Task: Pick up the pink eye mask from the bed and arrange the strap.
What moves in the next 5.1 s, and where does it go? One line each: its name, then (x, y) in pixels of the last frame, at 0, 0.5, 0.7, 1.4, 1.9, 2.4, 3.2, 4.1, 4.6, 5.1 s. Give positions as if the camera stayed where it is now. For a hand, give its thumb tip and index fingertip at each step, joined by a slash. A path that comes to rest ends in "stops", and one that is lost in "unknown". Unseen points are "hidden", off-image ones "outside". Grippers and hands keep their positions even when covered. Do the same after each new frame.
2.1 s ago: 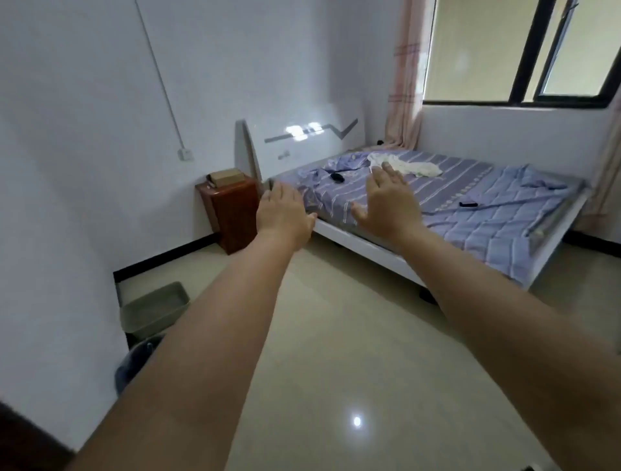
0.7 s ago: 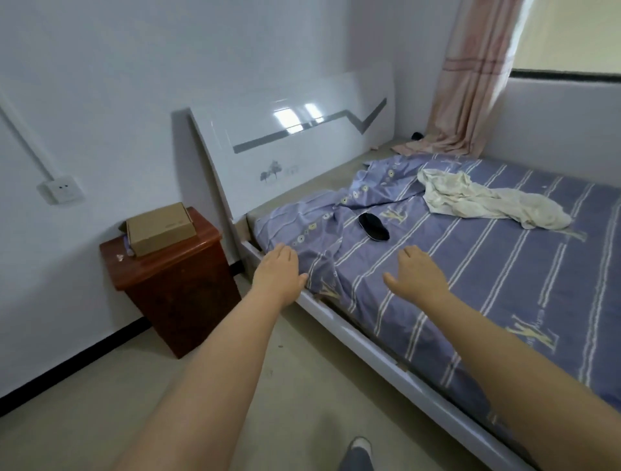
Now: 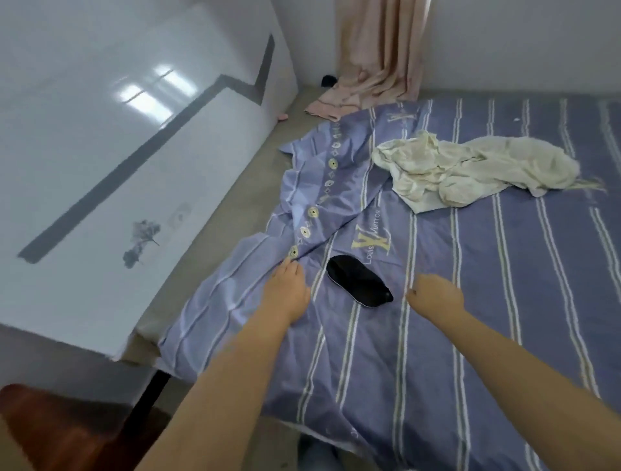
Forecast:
pink eye mask with black back and strap: (358, 280) (354, 278) (360, 282) (373, 243) (416, 91) (398, 43) outside outside (398, 11) (358, 46)
left hand: (306, 283)/(297, 265) (345, 300)/(345, 281) (348, 301)/(347, 284) (363, 227)/(355, 224) (393, 74)/(409, 55) (400, 5)/outside (372, 35)/(398, 10) outside outside (337, 19)/(345, 16)
right hand: (414, 291)/(421, 295) (376, 300)/(374, 284) (381, 303)/(376, 301) (421, 247)/(431, 235) (440, 72)/(441, 89) outside outside outside outside (380, 19)/outside

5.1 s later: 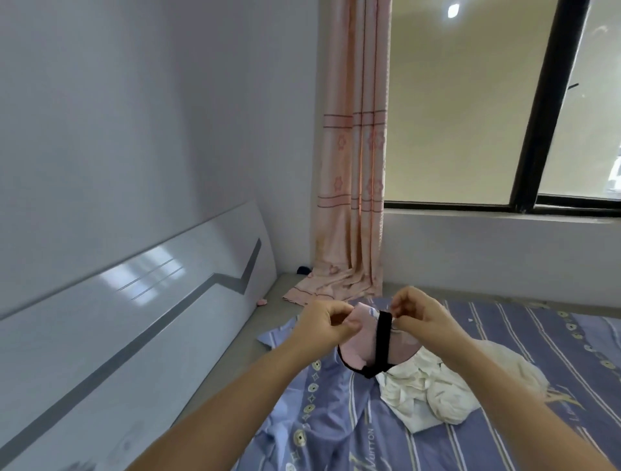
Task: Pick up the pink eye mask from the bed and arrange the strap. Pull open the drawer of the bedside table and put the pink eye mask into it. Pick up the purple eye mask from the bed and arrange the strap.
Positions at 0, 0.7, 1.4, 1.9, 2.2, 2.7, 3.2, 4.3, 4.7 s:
right hand: (391, 322)/(388, 315) outside unknown

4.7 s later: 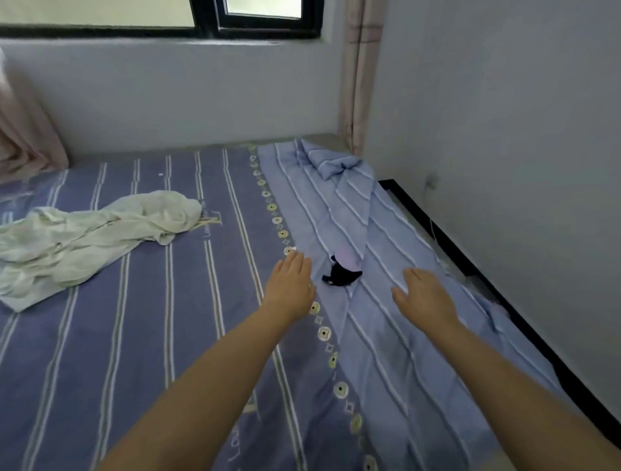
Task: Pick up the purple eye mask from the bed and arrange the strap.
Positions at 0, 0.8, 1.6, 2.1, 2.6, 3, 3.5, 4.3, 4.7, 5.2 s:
purple eye mask with black strap: (343, 269) (337, 271) (418, 123) (458, 60) (450, 73) (406, 78) (429, 97) (411, 102) (424, 124) (401, 127)
left hand: (313, 280)/(306, 250) (327, 283)/(314, 278) (398, 122)/(399, 121) (409, 59)/(410, 62) (430, 41)/(448, 38) (388, 42)/(409, 39) (393, 84)/(412, 78) (397, 97)/(401, 98) (408, 119)/(408, 116) (390, 109)/(396, 102)
right hand: (396, 291)/(406, 282) (342, 274)/(342, 274) (427, 134)/(420, 130) outside outside/(491, 0) (482, 102)/(468, 117) outside (434, 66)/(425, 69) (424, 85)/(434, 70) (428, 132)/(434, 122)

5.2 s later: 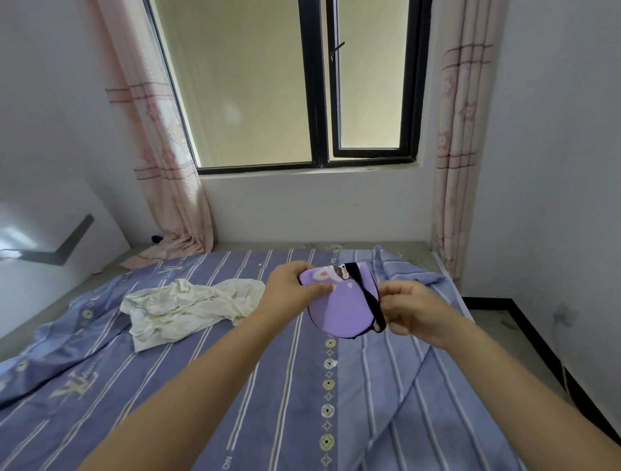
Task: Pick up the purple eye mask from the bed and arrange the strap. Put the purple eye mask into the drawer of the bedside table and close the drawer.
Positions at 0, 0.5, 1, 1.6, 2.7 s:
purple eye mask with black strap: (341, 301) (236, 314) outside hidden outside
left hand: (330, 285)/(323, 285) (211, 308)/(219, 306) outside unknown
right hand: (375, 308)/(363, 305) (237, 307)/(237, 300) outside outside outside

